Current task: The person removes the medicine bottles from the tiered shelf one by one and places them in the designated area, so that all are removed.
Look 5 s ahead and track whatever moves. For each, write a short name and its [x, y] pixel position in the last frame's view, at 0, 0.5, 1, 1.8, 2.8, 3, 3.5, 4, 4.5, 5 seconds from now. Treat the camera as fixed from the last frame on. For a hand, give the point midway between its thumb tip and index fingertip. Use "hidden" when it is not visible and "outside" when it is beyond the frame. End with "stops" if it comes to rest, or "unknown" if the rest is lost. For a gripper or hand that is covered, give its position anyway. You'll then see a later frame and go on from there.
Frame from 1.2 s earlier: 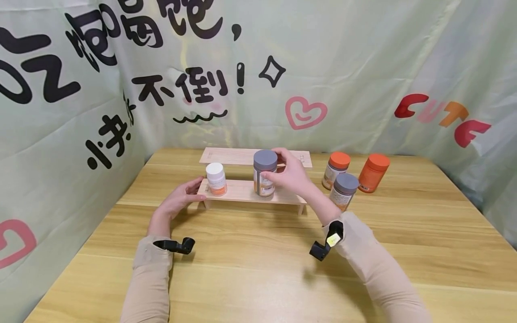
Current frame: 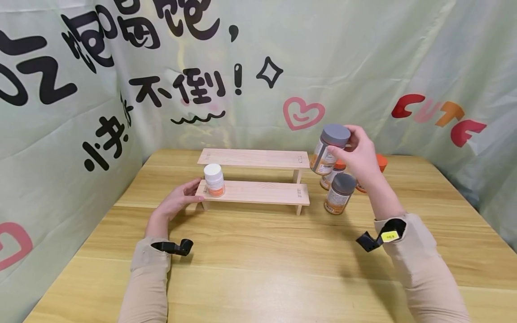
large gray-lidded medicine bottle: [330, 150] [358, 151] [380, 158] [392, 176] [386, 194] stops
right hand: [339, 137] [368, 140] [393, 146] [403, 167] [398, 185] [395, 186] [397, 188] [399, 187] [407, 178] [402, 163]

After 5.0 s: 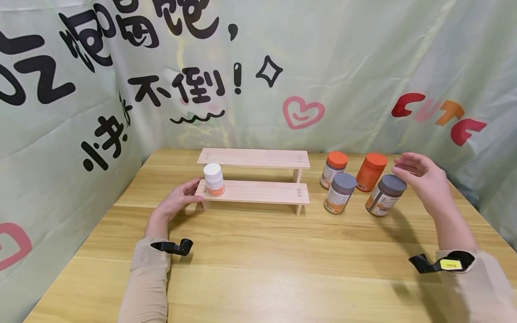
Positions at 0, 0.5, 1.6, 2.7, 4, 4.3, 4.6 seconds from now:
small white medicine bottle: [214, 179] [214, 179] [214, 179] [214, 179] [218, 181] [225, 181] [234, 180]
right hand: [402, 162] [373, 149] [275, 153] [222, 171] [220, 174] [226, 175] [236, 175]

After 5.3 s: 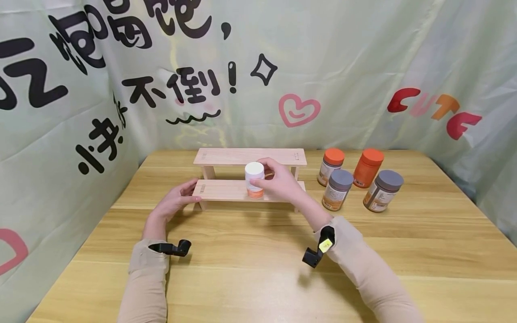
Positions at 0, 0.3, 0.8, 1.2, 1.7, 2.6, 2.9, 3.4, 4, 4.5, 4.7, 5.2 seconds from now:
small white medicine bottle: [254, 179] [270, 180] [295, 179] [314, 172] [342, 160] [401, 152] [416, 155] [429, 166] [417, 188] [413, 194] stops
right hand: [257, 173] [272, 174] [297, 172] [318, 163] [346, 150] [410, 141] [426, 145] [440, 160] [424, 182] [423, 188] [424, 189] [420, 190]

